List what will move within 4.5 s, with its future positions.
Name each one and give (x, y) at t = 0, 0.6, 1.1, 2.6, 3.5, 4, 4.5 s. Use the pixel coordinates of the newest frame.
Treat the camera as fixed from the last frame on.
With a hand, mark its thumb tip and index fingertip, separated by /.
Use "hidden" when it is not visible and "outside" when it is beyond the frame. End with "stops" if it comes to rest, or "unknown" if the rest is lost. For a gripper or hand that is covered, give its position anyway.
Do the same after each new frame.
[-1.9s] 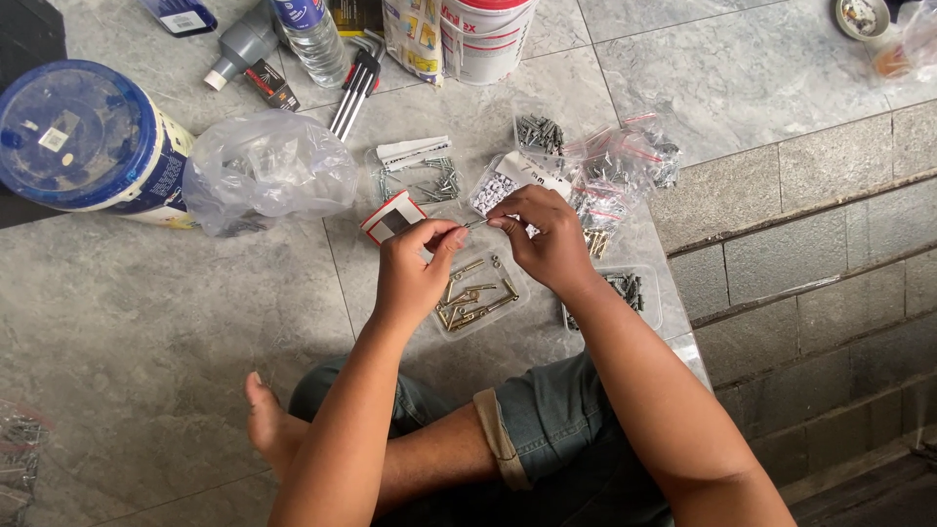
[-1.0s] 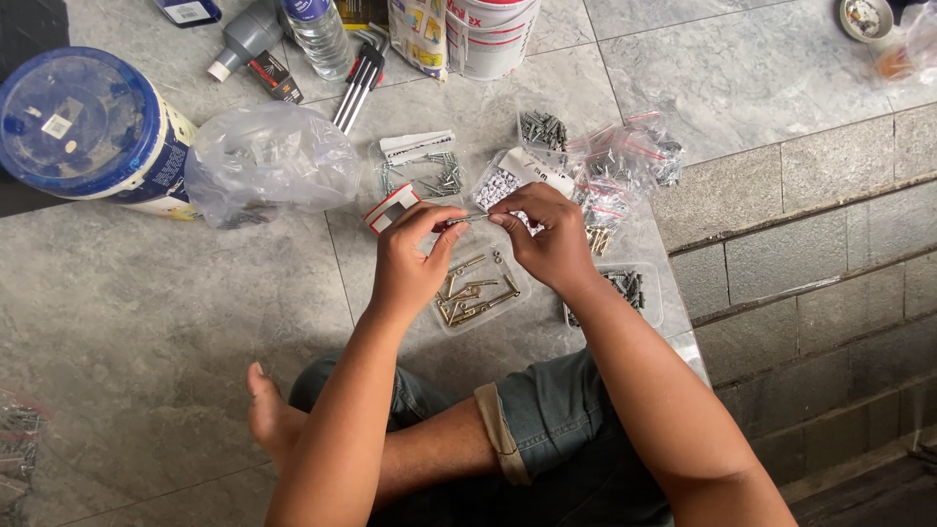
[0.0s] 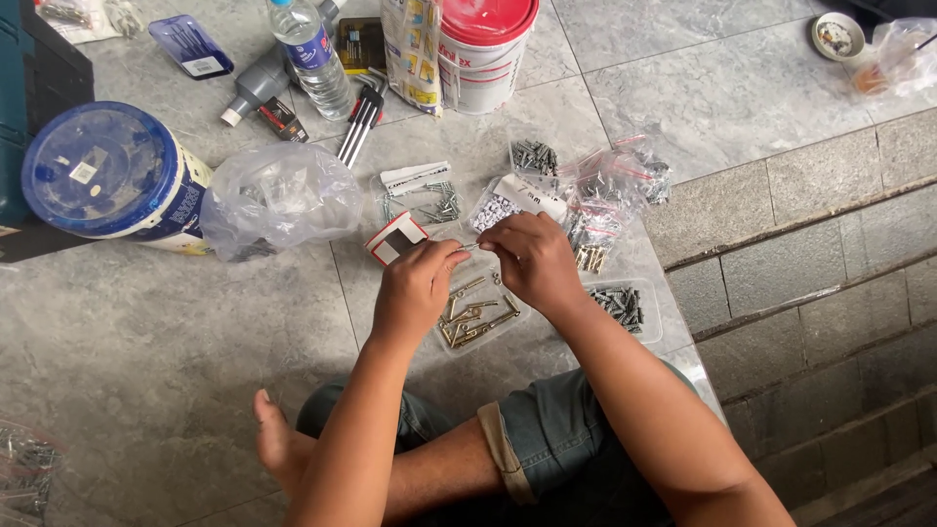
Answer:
clear plastic box of brass bolts: (474, 310) (474, 310) (474, 310) (397, 332) stops
clear plastic box of grey wall plugs: (615, 309) (615, 309) (615, 309) (615, 309) (615, 309) (615, 309) (588, 291)
screw with grey wall plug: (470, 246) (477, 253) (472, 257) (507, 280) (492, 297) hidden hidden
left hand: (464, 254)/(462, 248) (476, 258)/(478, 255) (477, 263)/(468, 248) (431, 307)/(419, 275) (479, 295)/(475, 297) (496, 292)/(482, 293) (502, 287)/(492, 272)
right hand: (482, 236)/(481, 242) (484, 253)/(482, 254) (491, 257)/(489, 258) (531, 280)/(527, 285) (510, 278)/(508, 274) (577, 269)/(579, 269) (585, 289)/(579, 265)

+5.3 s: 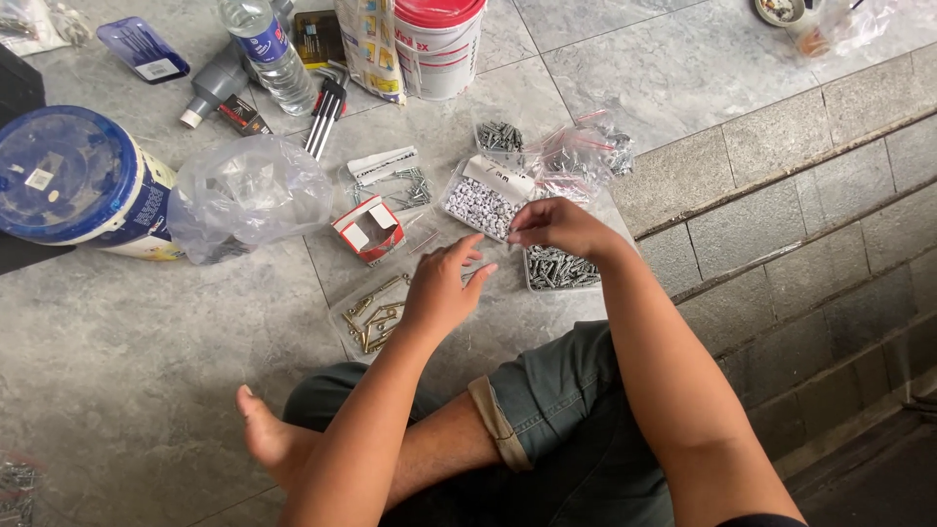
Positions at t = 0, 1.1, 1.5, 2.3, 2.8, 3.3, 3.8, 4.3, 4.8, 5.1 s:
screw with grey wall plug: (509, 239) (486, 244) (487, 247) (488, 250) (465, 249) (467, 235) (462, 235) (440, 236) (467, 245) (451, 251)
left hand: (491, 270)/(481, 239) (487, 256)/(484, 250) (490, 259)/(487, 252) (489, 262)/(487, 256) (467, 259)/(484, 243) (457, 242)/(478, 256) (454, 242)/(459, 262) (436, 237)/(452, 261) (476, 253)/(471, 253) (469, 248)/(460, 241)
right hand: (512, 242)/(511, 231) (580, 251)/(574, 250) (570, 241)/(578, 241) (577, 230)/(586, 229) (514, 208)/(510, 202) (483, 224)/(482, 223) (479, 222)/(476, 226) (487, 211)/(483, 211) (476, 243)/(475, 239) (566, 227)/(565, 222)

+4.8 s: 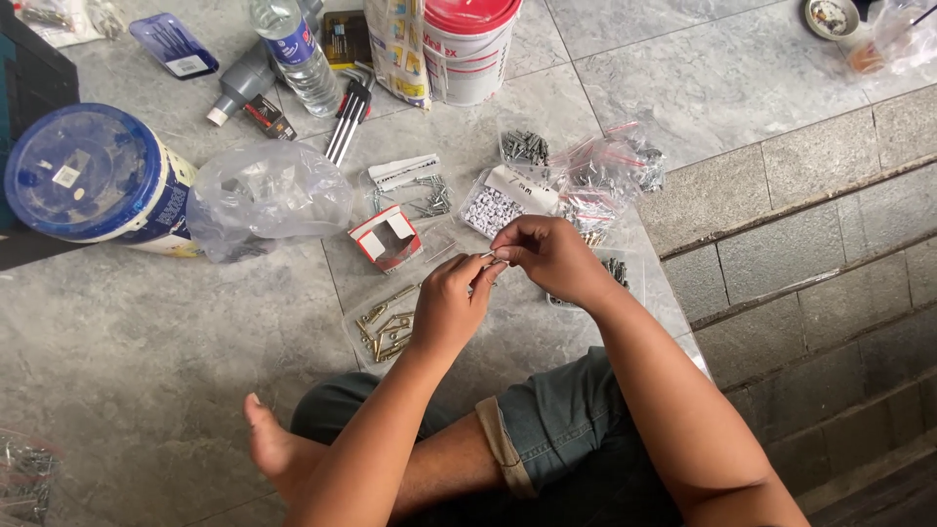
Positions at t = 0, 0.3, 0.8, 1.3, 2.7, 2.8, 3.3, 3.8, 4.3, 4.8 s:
screw with grey wall plug: (492, 258) (475, 263) (469, 242) (450, 239) (476, 243) (465, 248) (476, 243) stops
left hand: (500, 266)/(495, 265) (494, 261)/(485, 253) (471, 249)/(477, 233) (464, 242)/(461, 230) (472, 246)/(476, 248) (478, 251)/(473, 243) (468, 248)/(474, 249) (464, 242)/(474, 248) (469, 247)/(476, 252) (471, 248)/(477, 255)
right hand: (500, 256)/(500, 252) (594, 241)/(594, 236) (537, 231)/(535, 225) (504, 242)/(503, 237) (488, 237)/(489, 241) stops

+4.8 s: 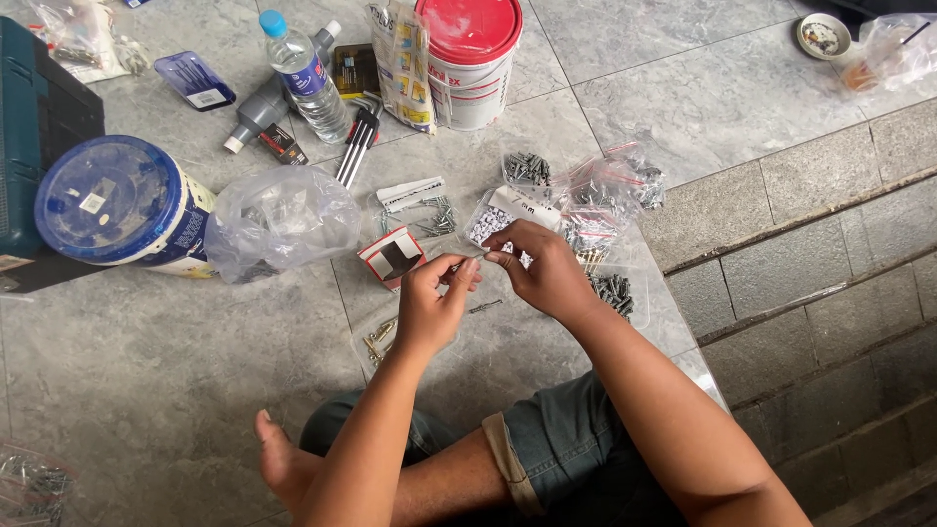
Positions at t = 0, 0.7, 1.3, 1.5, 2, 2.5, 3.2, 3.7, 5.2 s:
screw with grey wall plug: (477, 258) (477, 263) (477, 263) (479, 260) (478, 261) (490, 287) (495, 292) stops
left hand: (474, 262)/(480, 270) (477, 265)/(480, 262) (478, 266)/(482, 261) (472, 265)/(477, 269) (471, 264)/(480, 275) (496, 289)/(488, 288) (493, 308)/(483, 299) (503, 296)/(495, 287) (513, 294)/(512, 283)
right hand: (488, 254)/(488, 253) (491, 259)/(493, 264) (495, 258)/(494, 264) (492, 256)/(489, 260) (488, 258)/(486, 261) (527, 254)/(523, 261) (576, 276)/(572, 268) (593, 263)/(588, 262) (530, 293)/(521, 286)

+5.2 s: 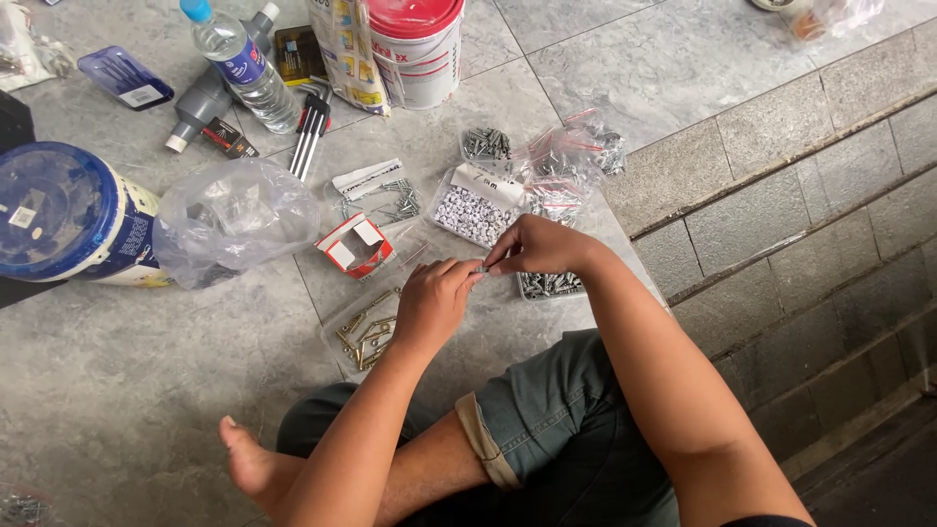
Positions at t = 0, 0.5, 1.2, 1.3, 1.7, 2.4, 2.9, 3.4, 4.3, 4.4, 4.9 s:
screw with grey wall plug: (482, 269) (444, 274) (446, 282) (447, 282) (448, 273) (452, 275) (454, 279) (451, 280) (444, 267) (457, 279) (454, 267)
left hand: (480, 275)/(479, 264) (452, 278)/(449, 270) (452, 285)/(451, 277) (452, 284)/(452, 278) (450, 281)/(445, 277) (494, 316)/(493, 278) (474, 291)/(480, 310) (488, 297)/(488, 311) (457, 287)/(481, 273) (458, 288)/(473, 265) (443, 277)/(461, 262)
right hand: (497, 273)/(488, 267) (598, 186)/(597, 178) (589, 259)/(582, 258) (590, 259)/(583, 261) (579, 238)/(568, 227) (539, 287)/(539, 275) (514, 281)/(502, 296) (492, 302)/(493, 299) (589, 256)/(588, 250) (588, 253)/(588, 246) (544, 249)/(541, 242)

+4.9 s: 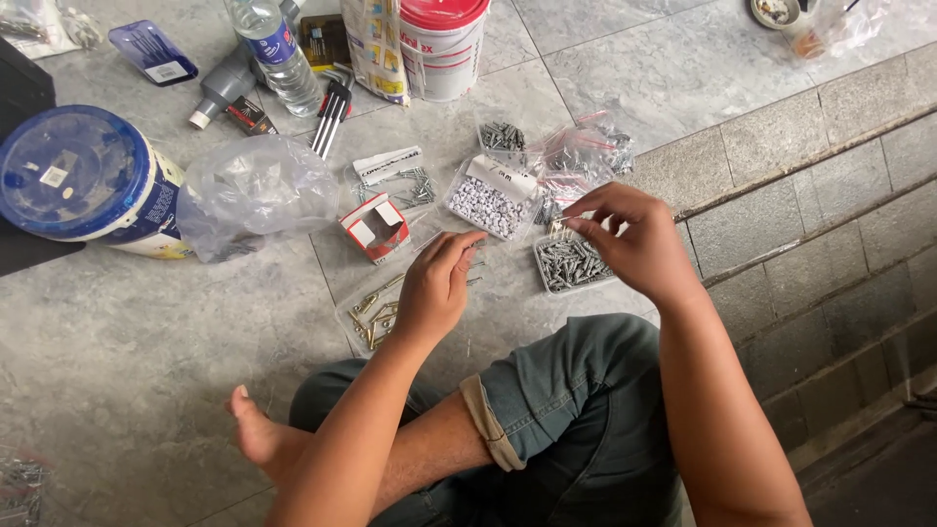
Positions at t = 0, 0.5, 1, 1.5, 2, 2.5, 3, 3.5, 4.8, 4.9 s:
screw with grey wall plug: (480, 239) (462, 226) (464, 225) (469, 228) (469, 230) (474, 231) (474, 227) (466, 232) stops
left hand: (469, 248)/(487, 235) (460, 231)/(464, 218) (461, 227)/(466, 217) (469, 230)/(475, 224) (474, 234)/(468, 231) (474, 235)/(473, 243) (475, 234)/(471, 238) (485, 238)/(465, 212) (471, 236)/(470, 234) (477, 238)/(473, 229)
right hand: (570, 225)/(567, 217) (495, 221)/(488, 222) (497, 222)/(490, 223) (495, 223)/(489, 223) (492, 220)/(491, 226) (486, 222)/(484, 229) (483, 226)/(481, 227) stops

